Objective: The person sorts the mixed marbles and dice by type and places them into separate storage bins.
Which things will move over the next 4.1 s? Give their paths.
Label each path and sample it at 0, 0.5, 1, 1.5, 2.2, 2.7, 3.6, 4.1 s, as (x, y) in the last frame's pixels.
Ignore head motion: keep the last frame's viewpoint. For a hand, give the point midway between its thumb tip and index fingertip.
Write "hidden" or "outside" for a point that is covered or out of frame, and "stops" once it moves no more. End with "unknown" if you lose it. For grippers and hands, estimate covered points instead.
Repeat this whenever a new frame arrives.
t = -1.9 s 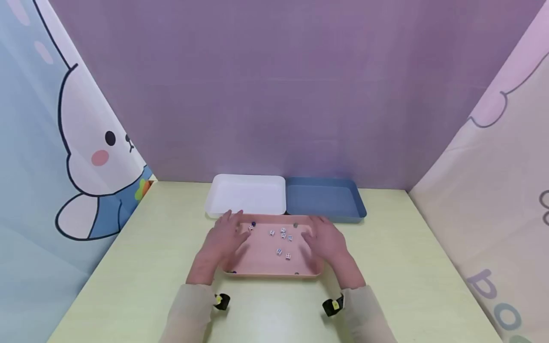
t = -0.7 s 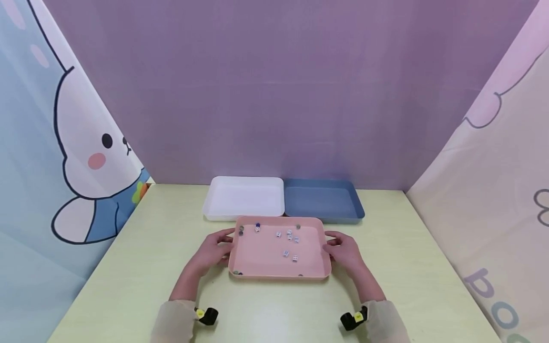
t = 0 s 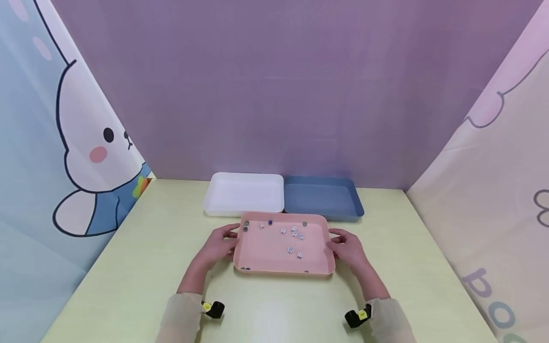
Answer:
small white die: (262, 227) (262, 227) (262, 227) (262, 227) (264, 221) (266, 217) (293, 188) (297, 180)
right hand: (327, 238) (322, 228) (275, 224) (259, 223) (250, 223) (265, 226) (289, 197) (292, 189)

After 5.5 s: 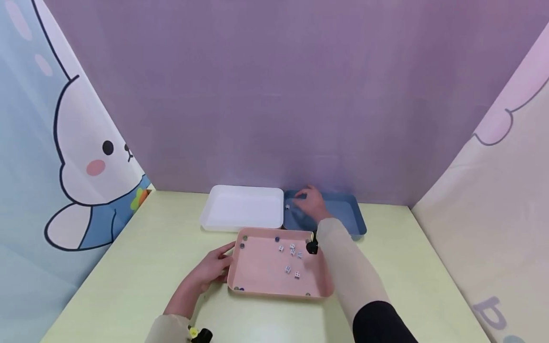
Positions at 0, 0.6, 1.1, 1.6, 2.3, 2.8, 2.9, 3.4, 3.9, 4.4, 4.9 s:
small white die: (281, 248) (281, 248) (281, 248) (281, 248) (279, 251) (277, 252) (277, 251) (279, 239) (292, 210) (299, 201) (299, 200)
right hand: (293, 200) (293, 211) (277, 243) (280, 250) (282, 248) (276, 248) (276, 249) (279, 240) (291, 213) (298, 204) (299, 203)

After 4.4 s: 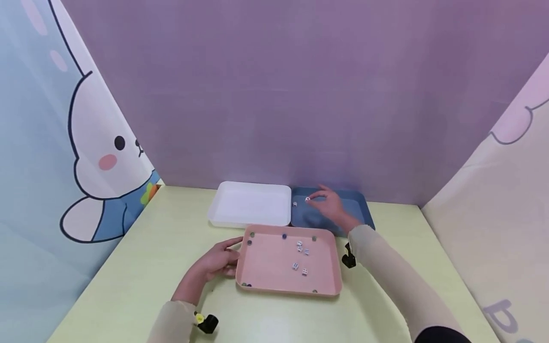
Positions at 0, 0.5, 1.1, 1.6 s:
small white die: (307, 199) (307, 198) (301, 209) (301, 209)

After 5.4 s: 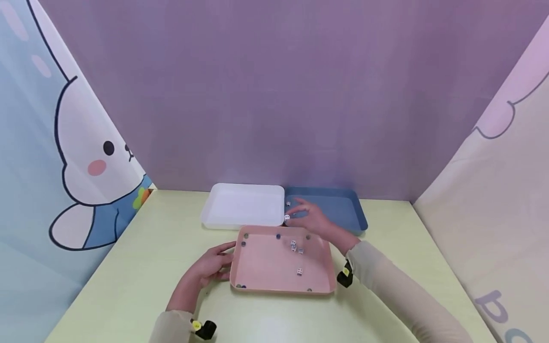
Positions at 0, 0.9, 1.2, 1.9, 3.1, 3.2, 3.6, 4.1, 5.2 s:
small white die: (287, 217) (305, 201) (303, 201) (297, 209) stops
small white die: (293, 243) (293, 243) (293, 243) (293, 243) (293, 243) (293, 243) (293, 243) (291, 244) (299, 211)
right hand: (285, 220) (304, 202) (301, 203) (302, 203) (290, 233) (290, 235) (291, 242) (291, 242) (297, 214)

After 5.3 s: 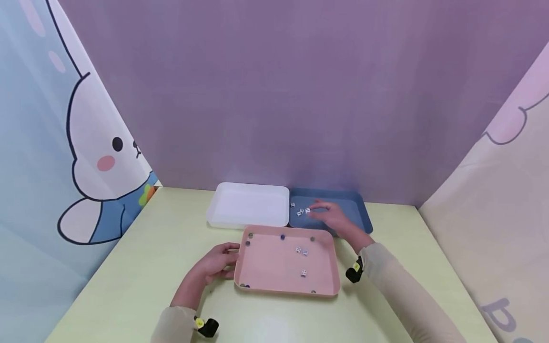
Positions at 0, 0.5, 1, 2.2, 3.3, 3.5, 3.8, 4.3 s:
small white die: (307, 210) (311, 202) (313, 199) (306, 206) stops
right hand: (306, 212) (309, 204) (312, 201) (315, 203) (295, 229) (293, 228) (293, 236) (298, 246)

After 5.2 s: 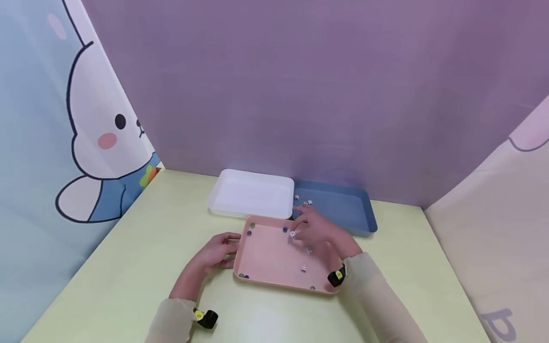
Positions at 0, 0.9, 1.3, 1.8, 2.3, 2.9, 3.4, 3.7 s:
small white die: (293, 233) (310, 214) (322, 203) (326, 200) (329, 201) (328, 199) (316, 200) (316, 200)
right hand: (291, 236) (309, 215) (321, 205) (324, 202) (327, 202) (326, 199) stops

